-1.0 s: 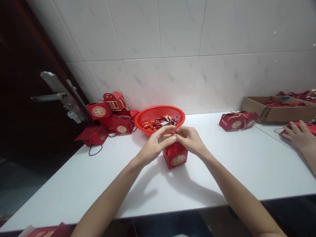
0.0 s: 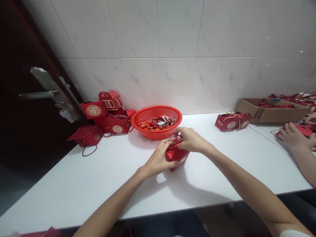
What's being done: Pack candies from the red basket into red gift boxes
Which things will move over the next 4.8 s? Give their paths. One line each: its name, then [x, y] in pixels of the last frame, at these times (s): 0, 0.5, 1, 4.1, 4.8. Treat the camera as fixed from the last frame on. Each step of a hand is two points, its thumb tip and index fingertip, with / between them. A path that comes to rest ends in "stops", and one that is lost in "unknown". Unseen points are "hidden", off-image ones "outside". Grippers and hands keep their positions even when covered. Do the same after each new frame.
red gift box with gold emblem: [177, 155] [178, 152] [179, 149] [250, 130] [250, 130]
red gift box with white lining: [88, 136] [88, 136] [88, 136] hidden [155, 149]
left hand: [181, 162]/[179, 145] [183, 159]/[175, 132] [179, 156]/[168, 134] unknown
right hand: [179, 145]/[175, 140] [178, 135]/[179, 136] [185, 131]/[184, 132] [118, 226]/[114, 220] [156, 146]/[158, 144]

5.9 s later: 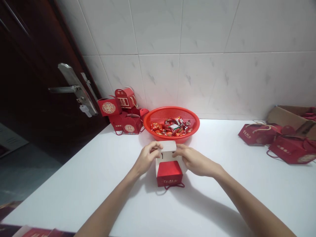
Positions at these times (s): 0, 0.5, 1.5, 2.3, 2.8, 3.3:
red gift box with white lining: [169, 170] [170, 172] [170, 176] [170, 173] [169, 175] [167, 178]
left hand: [159, 154]/[162, 151] [151, 161]/[167, 148] [155, 167]/[164, 151] [163, 169]/[164, 148] [159, 182]/[163, 150] [146, 149]/[163, 142]
right hand: [186, 158]/[171, 160] [185, 160]/[171, 165] [198, 216]/[180, 201] [178, 184]/[181, 178] [185, 189]/[177, 180] [178, 158]/[177, 163]

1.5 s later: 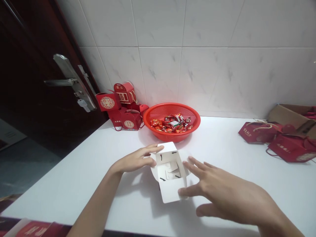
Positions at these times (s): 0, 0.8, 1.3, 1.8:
left hand: [154, 163]/[164, 148] [162, 166]/[163, 145] [159, 178]/[163, 147] [146, 145]/[163, 138]
right hand: [197, 212]/[179, 197] [178, 181]/[181, 175] [184, 185]/[176, 176] [178, 154]/[177, 160]

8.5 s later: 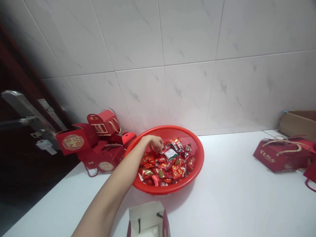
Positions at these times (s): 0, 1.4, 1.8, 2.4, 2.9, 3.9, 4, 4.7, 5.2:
handful of wrapped candies: hidden hidden [175, 151] [171, 148] [174, 134] [182, 144] [183, 145] [188, 137] [188, 138]
left hand: [162, 153]/[162, 149] [169, 152]/[167, 152] [179, 157]/[170, 152] [175, 154]/[172, 147] [181, 142]/[176, 136] [185, 150]/[184, 125] [186, 150]/[185, 125] [176, 150]/[184, 149] [176, 158]/[179, 157]

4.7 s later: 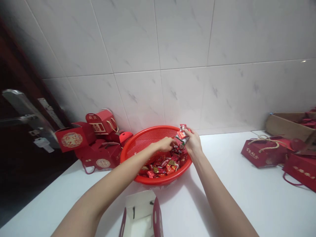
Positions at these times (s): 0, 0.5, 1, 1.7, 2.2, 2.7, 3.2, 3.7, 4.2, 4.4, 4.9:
red gift box with white lining: [141, 218] [141, 218] [141, 218] [141, 218] [141, 218] [141, 218] [141, 218] [141, 218] [141, 218] [141, 218] outside
handful of wrapped candies: [181, 136] [181, 136] [181, 137] [181, 136] [180, 136] [178, 135] [178, 135] [171, 137] [129, 182] [105, 236] outside
left hand: [170, 149]/[178, 148] [170, 156]/[173, 156] [171, 158]/[178, 154] [172, 157]/[179, 153] [173, 142]/[173, 141] [174, 138]/[173, 131] [174, 135]/[175, 130] [169, 133]/[168, 124] [115, 210]/[119, 207] outside/[139, 219] outside
right hand: [182, 128]/[185, 127] [182, 129]/[184, 128] [182, 129]/[184, 128] [181, 129]/[184, 128] [181, 129]/[183, 128] [179, 130]/[182, 128] [178, 130]/[181, 128] [171, 131]/[172, 127] [129, 172]/[129, 158] [101, 221]/[111, 194] outside/[127, 219]

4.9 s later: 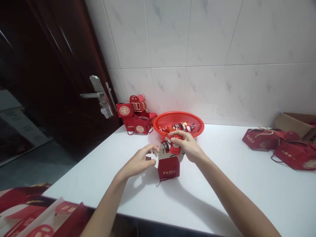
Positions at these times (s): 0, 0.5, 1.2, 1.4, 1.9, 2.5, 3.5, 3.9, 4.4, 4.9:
red gift box with white lining: [169, 165] [173, 173] [179, 181] [179, 182] [180, 181] [180, 175] [185, 183] stops
handful of wrapped candies: [172, 145] [172, 158] [177, 171] [177, 175] [177, 174] [176, 172] [182, 175] [179, 179] stops
left hand: [154, 162]/[159, 155] [170, 170]/[165, 153] [171, 182]/[164, 155] [172, 183]/[165, 156] [171, 182]/[166, 156] [171, 174]/[167, 155] [173, 184]/[173, 166] [175, 182]/[175, 163] [174, 180]/[173, 162] [175, 178]/[174, 162]
right hand: [169, 139]/[169, 137] [170, 154]/[166, 154] [178, 171]/[172, 168] [181, 165]/[173, 166] [185, 170]/[185, 175] [183, 168]/[184, 173] [192, 175]/[191, 182] [185, 180]/[182, 186] [185, 183]/[183, 190] [186, 180]/[185, 186]

